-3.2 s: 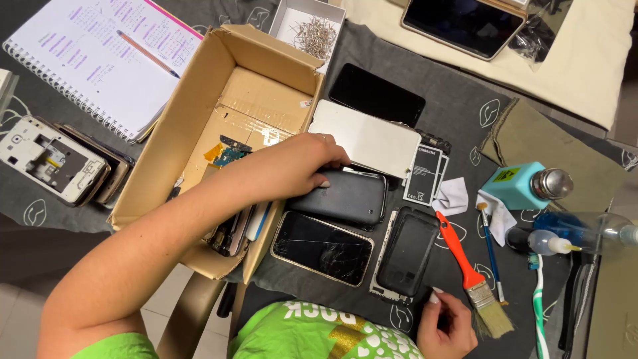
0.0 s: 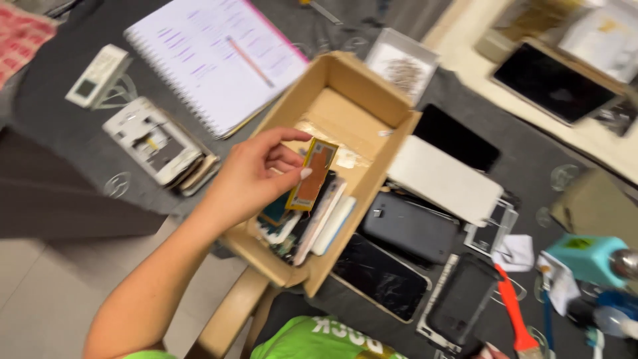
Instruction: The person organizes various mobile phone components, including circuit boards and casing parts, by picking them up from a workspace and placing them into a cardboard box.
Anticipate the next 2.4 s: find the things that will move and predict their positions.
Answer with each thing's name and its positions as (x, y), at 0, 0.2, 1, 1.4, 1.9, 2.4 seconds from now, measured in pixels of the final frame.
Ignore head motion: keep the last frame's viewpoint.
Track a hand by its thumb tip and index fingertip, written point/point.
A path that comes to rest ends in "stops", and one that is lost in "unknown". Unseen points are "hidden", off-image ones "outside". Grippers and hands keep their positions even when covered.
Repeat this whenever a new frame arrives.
yellow-edged phone battery: (312, 175) (395, 182) (537, 212) (513, 222) (505, 213) (496, 214)
left hand: (301, 174)/(306, 135) (373, 178)/(385, 145) (508, 240)/(502, 242) (493, 244)/(490, 248) (492, 243)/(505, 237) (485, 248)/(499, 241)

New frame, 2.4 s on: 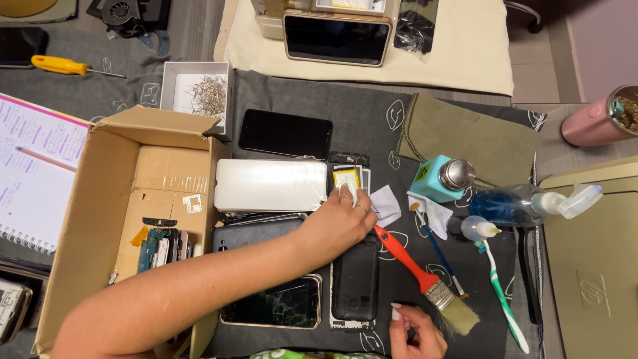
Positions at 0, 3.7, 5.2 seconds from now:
yellow-edged phone battery: (347, 184) (345, 202) (345, 202)
blue-green circuit board: (155, 249) (138, 264) (353, 280)
left hand: (356, 220)/(365, 206) (108, 291)/(104, 264) (343, 312)/(352, 279)
right hand: (396, 311)/(395, 308) (405, 309)/(409, 299) (394, 317)/(394, 309)

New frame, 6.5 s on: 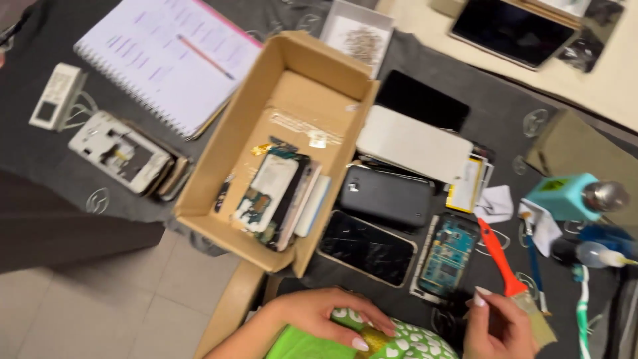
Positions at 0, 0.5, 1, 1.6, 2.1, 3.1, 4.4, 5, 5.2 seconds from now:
teal circuit board with cutout: (263, 192) (263, 192) (259, 193) (255, 199) (253, 187) (240, 172) (246, 170) stops
left hand: (358, 338)/(390, 323) (324, 336)/(360, 323) (309, 327)/(348, 313) (310, 322)/(349, 305) (311, 326)/(349, 306) (319, 328)/(357, 307) (318, 327)/(354, 305) (312, 321)/(351, 300) (311, 321)/(351, 299)
right hand: (479, 296)/(485, 292) (330, 233)/(319, 218) (258, 221)/(248, 189) (241, 224)/(239, 205) (237, 194)/(226, 189) (238, 167)/(230, 173) (236, 182)/(235, 181) (253, 180)/(243, 178) (256, 179)/(239, 177)

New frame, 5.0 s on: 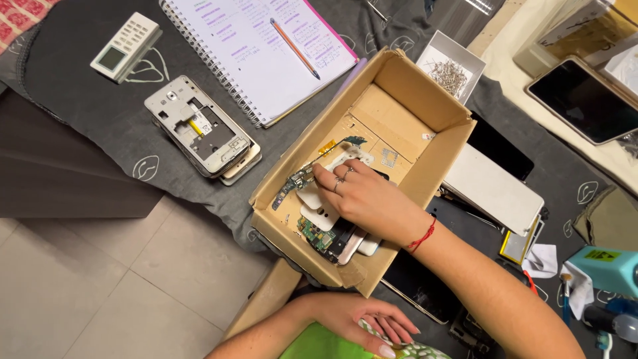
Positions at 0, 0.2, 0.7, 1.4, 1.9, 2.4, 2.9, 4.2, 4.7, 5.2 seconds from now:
teal circuit board with cutout: (317, 170) (320, 172) (311, 196) (381, 204) (544, 290) (491, 295) (489, 296) (497, 307) stops
white phone back cover: (339, 168) (339, 168) (339, 168) (339, 168) (339, 168) (339, 168) (339, 168) (336, 178) (338, 180) (401, 212)
left hand: (384, 349)/(415, 332) (386, 349)/(416, 331) (387, 352)/(418, 336) (386, 341)/(413, 327) (400, 344)/(417, 326) (406, 339)/(418, 321) (409, 336)/(421, 322) (378, 335)/(392, 330) (378, 330)/(398, 321) (378, 334)/(386, 327)
right hand: (338, 189)/(327, 184) (342, 189)/(323, 182) (336, 218)/(312, 203) (408, 244)/(408, 225) (577, 306)/(587, 307) (521, 303)/(538, 300) (523, 301)/(535, 298) (345, 223)/(325, 196) (338, 211)/(333, 206) (400, 240)/(400, 240)

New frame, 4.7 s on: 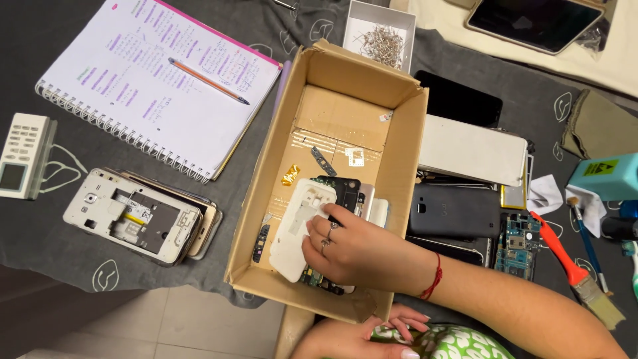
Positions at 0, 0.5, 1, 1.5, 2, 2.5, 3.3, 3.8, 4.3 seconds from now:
white phone back cover: (301, 228) (360, 254) (536, 265) (551, 265) (551, 248) (517, 252) stops
wide brush with red handle: (575, 272) (575, 272) (575, 272) (575, 272) (575, 272) (575, 272) (558, 256) (562, 257) (552, 254)
left hand: (408, 351)/(425, 323) (410, 353)/(416, 337) (438, 349)/(446, 314) (438, 339)/(445, 309) (436, 336)/(443, 308) (435, 340)/(440, 308) (434, 356)/(440, 331) unknown
right hand: (319, 244)/(312, 240) (393, 262)/(393, 264) (576, 275)/(574, 274) (591, 280)/(588, 279) (583, 275)/(567, 286) (518, 259)/(505, 253) (581, 271)/(583, 254) (588, 269)/(588, 253) (584, 278)/(588, 258)

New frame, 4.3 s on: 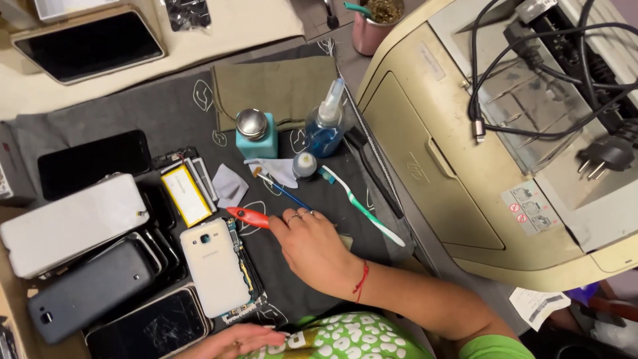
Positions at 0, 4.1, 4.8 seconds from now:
wide brush with red handle: (279, 225) (388, 164) (388, 164)
green and white toothbrush: (361, 206) (362, 174) (363, 181)
thin blue paintbrush: (289, 195) (289, 195) (297, 209)
right hand: (291, 239)/(275, 224) (365, 199)/(366, 180) (332, 238)/(315, 213)

